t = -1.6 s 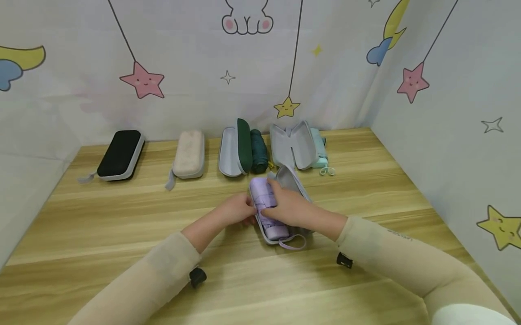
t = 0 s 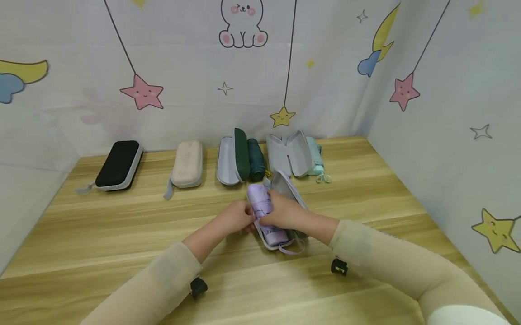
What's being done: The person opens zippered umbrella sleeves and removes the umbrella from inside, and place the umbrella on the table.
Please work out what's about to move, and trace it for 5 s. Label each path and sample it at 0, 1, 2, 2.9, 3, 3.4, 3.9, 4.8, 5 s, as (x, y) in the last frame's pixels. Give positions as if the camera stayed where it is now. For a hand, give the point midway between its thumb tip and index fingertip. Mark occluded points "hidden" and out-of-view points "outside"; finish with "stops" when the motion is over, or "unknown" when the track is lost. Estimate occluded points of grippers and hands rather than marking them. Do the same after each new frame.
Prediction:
lavender folded umbrella: (267, 214) (321, 185) (316, 201) (343, 201) (349, 202) (367, 200) (376, 196) (373, 189) (373, 189)
lavender zippered case: (283, 211) (278, 212) (290, 212) (320, 212) (325, 212) (345, 209) (352, 200) stops
left hand: (249, 219) (249, 214) (263, 214) (294, 215) (300, 215) (320, 212) (328, 202) stops
right hand: (259, 202) (314, 175) (309, 199) (335, 208) (340, 208) (359, 206) (370, 200) (358, 217) (359, 217)

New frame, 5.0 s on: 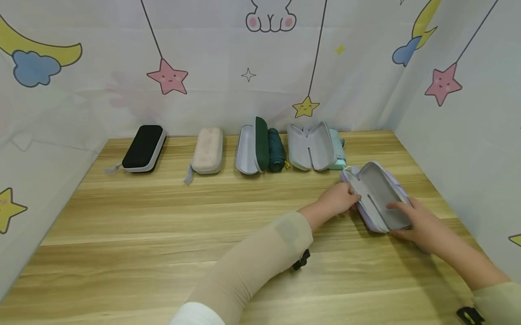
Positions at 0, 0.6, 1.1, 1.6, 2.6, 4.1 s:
lavender zippered case: (375, 198) (380, 197) (385, 185) (379, 171) (365, 147) (368, 147)
left hand: (351, 199) (346, 195) (330, 187) (301, 182) (244, 183) (198, 169)
right hand: (382, 218) (390, 217) (392, 204) (386, 189) (372, 164) (340, 151)

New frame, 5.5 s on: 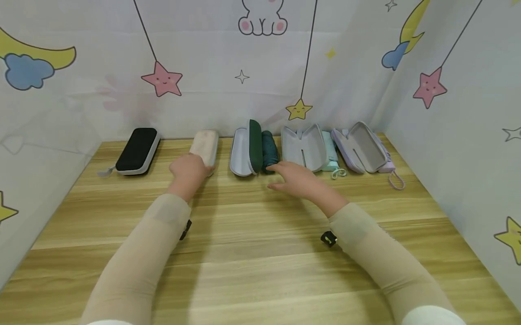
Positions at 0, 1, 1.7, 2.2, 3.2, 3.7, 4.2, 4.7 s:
cream zippered case: (203, 153) (201, 167) (197, 182) (202, 195) (240, 205) (259, 203) stops
left hand: (199, 167) (187, 177) (179, 189) (182, 201) (220, 206) (240, 204) (227, 196) (227, 196)
right hand: (263, 177) (263, 178) (260, 181) (254, 185) (253, 195) (270, 195) stops

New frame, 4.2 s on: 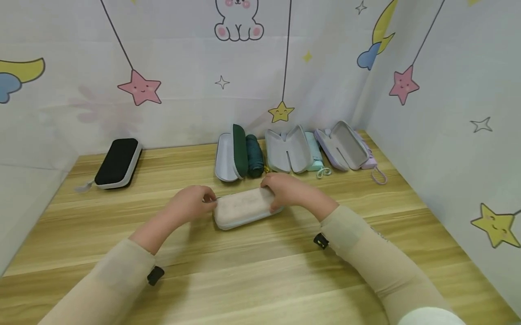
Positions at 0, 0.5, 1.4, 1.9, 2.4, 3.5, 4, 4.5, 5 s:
cream zippered case: (247, 208) (246, 209) (247, 211) (251, 211) (266, 208) (273, 207) (273, 208) stops
left hand: (213, 202) (213, 202) (213, 208) (211, 214) (222, 220) (243, 217) stops
right hand: (260, 198) (261, 199) (261, 200) (266, 202) (280, 207) (281, 210) (279, 214) (274, 221) (266, 220)

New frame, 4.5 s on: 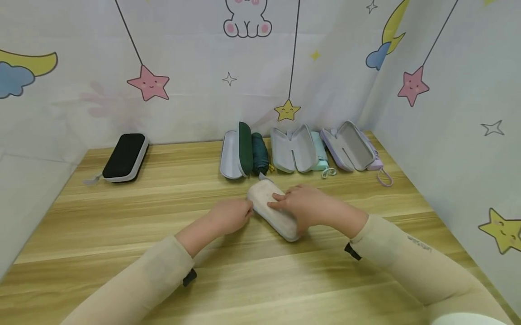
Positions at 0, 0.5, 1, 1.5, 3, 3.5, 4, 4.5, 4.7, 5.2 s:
cream zippered case: (276, 209) (273, 209) (268, 203) (268, 202) (268, 201) (268, 200) (267, 202) (264, 204) stops
left hand: (245, 214) (247, 217) (244, 231) (255, 239) (249, 197) (247, 198) (246, 195) (242, 197) stops
right hand: (277, 219) (269, 218) (261, 213) (260, 211) (255, 236) (258, 238) (260, 235) (275, 237) (279, 234) (282, 217)

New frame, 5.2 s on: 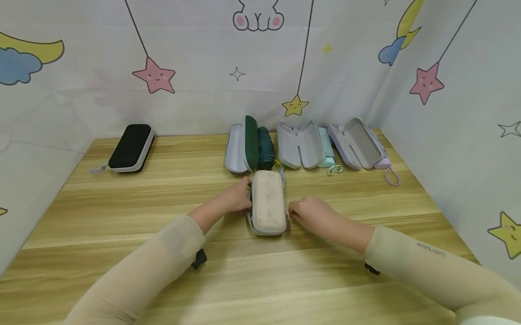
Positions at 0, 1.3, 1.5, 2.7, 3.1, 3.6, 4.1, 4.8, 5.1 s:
cream zippered case: (268, 202) (268, 203) (266, 203) (278, 202) (279, 202) (278, 201) (277, 203) (260, 206) (251, 207)
cream folded umbrella: hidden hidden hidden (267, 205) (268, 205) (267, 205) (265, 199) (295, 178) (295, 193)
left hand: (246, 194) (244, 200) (246, 201) (245, 206) (246, 208) (248, 209) (244, 206) (229, 207) (220, 208)
right hand: (287, 215) (272, 183) (254, 201) (277, 204) (260, 200) (255, 193) (254, 189) (288, 171) (288, 184)

